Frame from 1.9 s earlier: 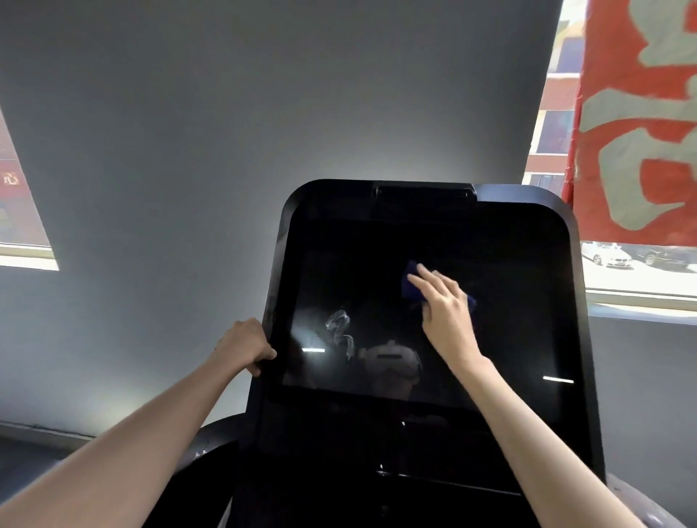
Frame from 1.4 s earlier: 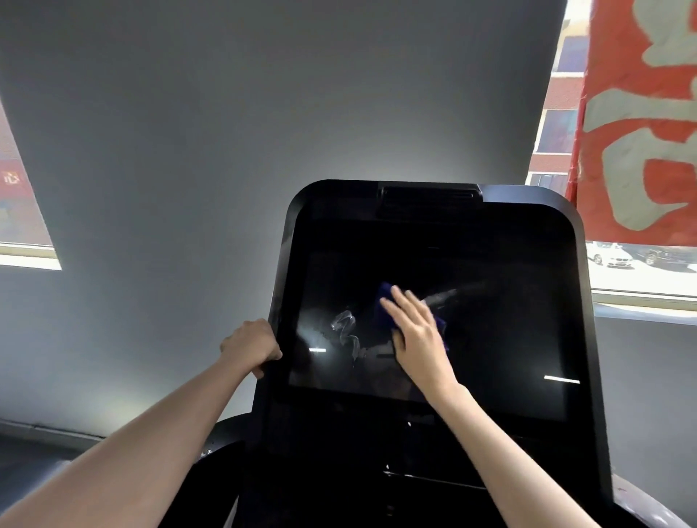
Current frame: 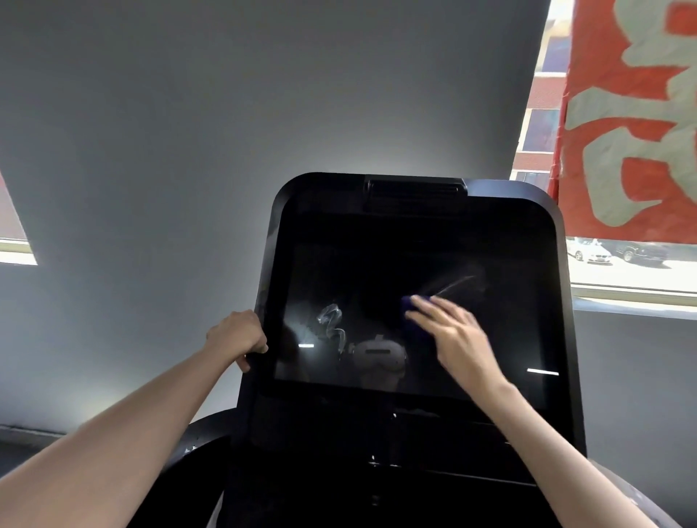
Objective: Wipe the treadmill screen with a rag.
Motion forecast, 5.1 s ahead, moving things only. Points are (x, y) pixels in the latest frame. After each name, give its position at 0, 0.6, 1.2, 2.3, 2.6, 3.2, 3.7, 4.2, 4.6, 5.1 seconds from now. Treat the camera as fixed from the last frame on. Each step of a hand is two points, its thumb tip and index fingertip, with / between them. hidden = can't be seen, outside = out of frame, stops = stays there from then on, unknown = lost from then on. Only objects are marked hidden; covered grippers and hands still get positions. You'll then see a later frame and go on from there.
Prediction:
blue cleaning rag: (425, 316) (464, 290) (398, 293) (331, 307) (321, 326) (314, 297) (303, 323) (307, 337) (303, 320) (324, 304)
left hand: (260, 344)/(250, 343) (261, 346)/(252, 346) (260, 348)/(250, 348) (260, 343)/(249, 348) (259, 343)/(251, 347) (258, 343)/(249, 347) (255, 342)/(249, 346) (247, 351)/(254, 347) (248, 348)/(253, 344) (274, 320)/(260, 302)
right hand: (443, 336)/(412, 312) (462, 312)/(449, 276) (389, 306)/(382, 290) (337, 319)/(315, 304) (316, 350)/(285, 337) (325, 317)/(302, 293) (308, 340)/(281, 318) (305, 316)/(297, 304) (306, 342)/(313, 293) (322, 331)/(336, 291)

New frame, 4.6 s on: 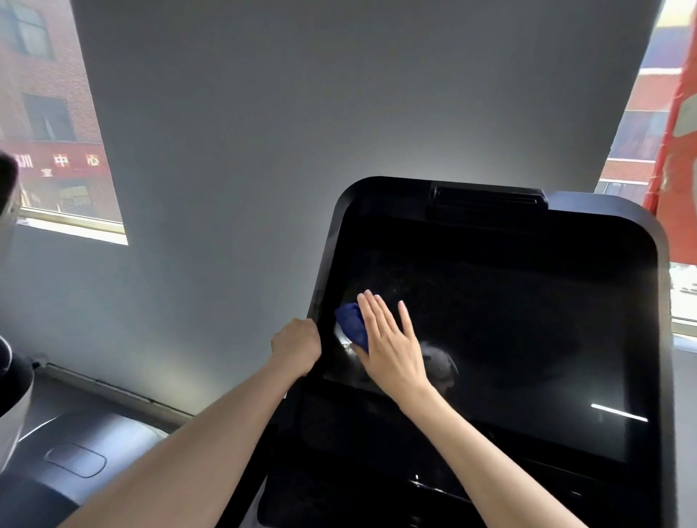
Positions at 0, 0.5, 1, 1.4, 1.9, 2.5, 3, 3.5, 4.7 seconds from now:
blue cleaning rag: (356, 324) (378, 310) (366, 322) (373, 314) (379, 295) (420, 258) (396, 256) (367, 289) (363, 323)
left hand: (301, 345)/(305, 341) (328, 321)/(316, 301) (365, 281)/(365, 281) (368, 276)/(365, 279) (370, 259)/(378, 259) (328, 319)/(309, 291) (325, 319)/(305, 299) (316, 364)/(304, 343) (309, 363)/(300, 342)
right hand: (356, 347)/(368, 298) (374, 338)/(392, 299) (384, 303)/(389, 281) (414, 274)/(414, 273) (365, 285)/(374, 278) (416, 269)/(425, 232) (382, 255)/(389, 228) (361, 299)/(357, 264) (369, 331)/(349, 311)

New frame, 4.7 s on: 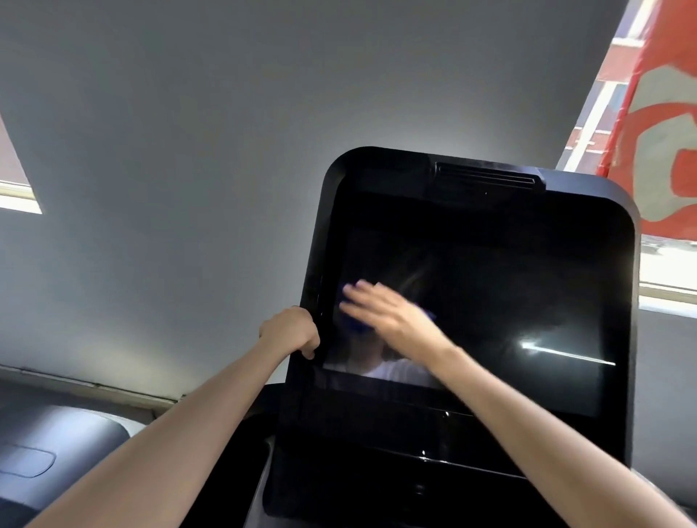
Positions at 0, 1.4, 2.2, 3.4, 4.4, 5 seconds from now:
blue cleaning rag: (365, 309) (546, 252) (559, 256) (500, 328) (473, 335) (505, 313)
left hand: (307, 354)/(293, 331) (299, 352)/(296, 345) (293, 349)/(296, 351) (503, 291)/(500, 282) (470, 262)/(490, 270) (522, 266)/(515, 306)
right hand: (371, 318)/(349, 297) (548, 274)/(548, 240) (565, 285)/(565, 241) (538, 279)/(521, 283) (522, 331)/(508, 315) (530, 276)/(534, 259)

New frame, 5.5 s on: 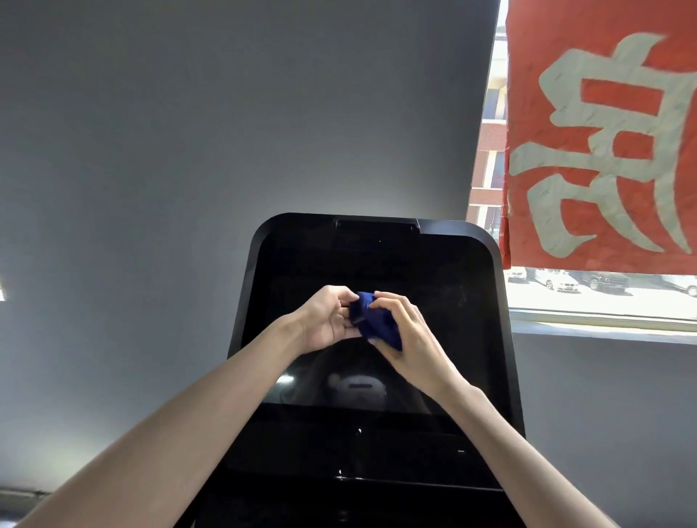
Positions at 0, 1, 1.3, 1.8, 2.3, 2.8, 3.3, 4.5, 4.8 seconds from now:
blue cleaning rag: (376, 319) (450, 283) (448, 292) (450, 294) (466, 298) (472, 316) (470, 328) (421, 399) (442, 389)
left hand: (358, 299)/(373, 305) (307, 315)/(330, 316) (297, 331)/(314, 332) (261, 346)/(269, 331) (277, 345)/(277, 317) (311, 340)/(313, 315) (318, 353)/(322, 333) (286, 383)/(292, 359) (253, 390)/(248, 360)
right hand: (370, 344)/(370, 309) (435, 295)/(446, 275) (439, 309)/(446, 284) (445, 311)/(449, 287) (460, 314)/(467, 294) (470, 335)/(475, 313) (468, 349)/(471, 329) (407, 422)/(420, 394) (445, 412)/(446, 386)

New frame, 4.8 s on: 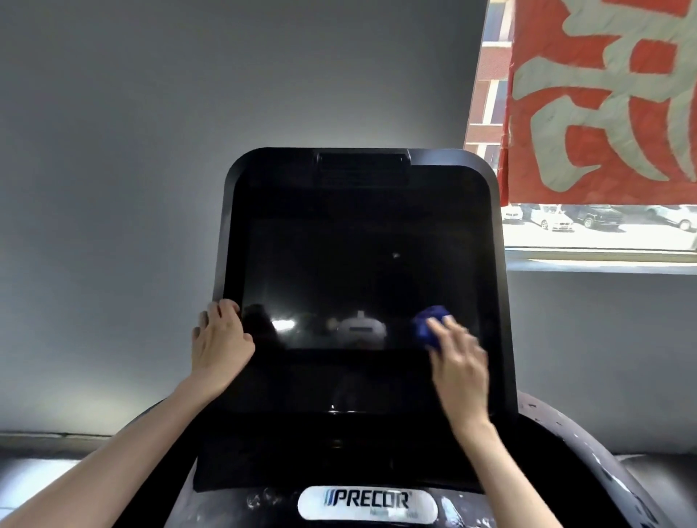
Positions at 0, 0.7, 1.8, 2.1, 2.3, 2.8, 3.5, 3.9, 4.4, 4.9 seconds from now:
blue cleaning rag: (432, 326) (424, 327) (335, 302) (254, 352) (258, 312) (243, 317) (397, 329) (274, 355) (336, 371) (373, 384)
left hand: (239, 336)/(232, 307) (219, 341)/(208, 330) (220, 336)/(210, 321) (221, 338)/(212, 323) (218, 343)/(212, 326) (210, 345)/(208, 327) (212, 348)/(206, 326) (215, 350)/(205, 322) (214, 349)/(205, 323) (209, 351)/(205, 320)
right hand: (436, 347)/(436, 323) (407, 350)/(421, 323) (329, 331)/(331, 297) (259, 385)/(234, 363) (269, 332)/(251, 305) (255, 345)/(236, 313) (380, 346)/(393, 325) (281, 378)/(270, 354) (320, 404)/(329, 375) (359, 418)/(370, 390)

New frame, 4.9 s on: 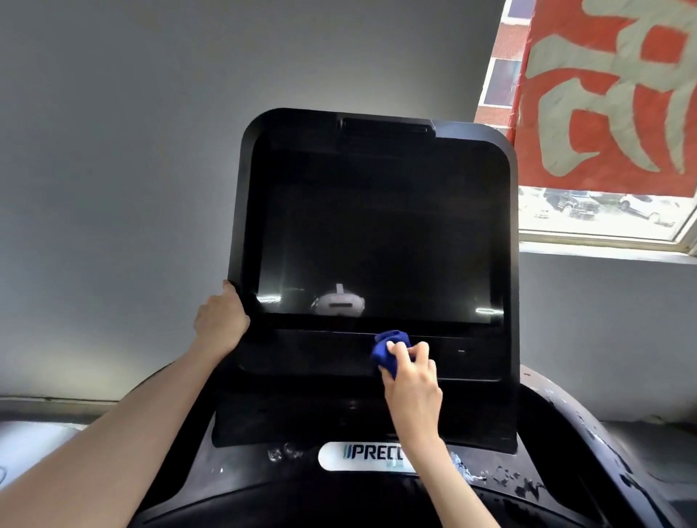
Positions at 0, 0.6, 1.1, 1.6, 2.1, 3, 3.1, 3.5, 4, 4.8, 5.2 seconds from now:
blue cleaning rag: (390, 351) (370, 319) (296, 303) (368, 298) (462, 314) (478, 343) (434, 340) (347, 368) (395, 363) (257, 350) (233, 353)
left hand: (228, 315)/(222, 284) (234, 315)/(224, 285) (237, 310)/(227, 282) (232, 317)/(224, 296) (233, 311)/(227, 293) (233, 316)/(226, 303) (232, 321)/(225, 300) (235, 317)/(226, 295) (234, 313)/(226, 293) (181, 335)/(209, 325) (161, 339)/(184, 327)
right hand: (375, 381)/(388, 356) (364, 350)/(370, 320) (284, 318)/(290, 279) (368, 319)/(373, 280) (449, 325)/(478, 297) (464, 351)/(493, 323) (421, 353)/(445, 319) (360, 385)/(332, 343) (380, 380)/(380, 359) (261, 361)/(237, 348) (230, 382)/(215, 374)

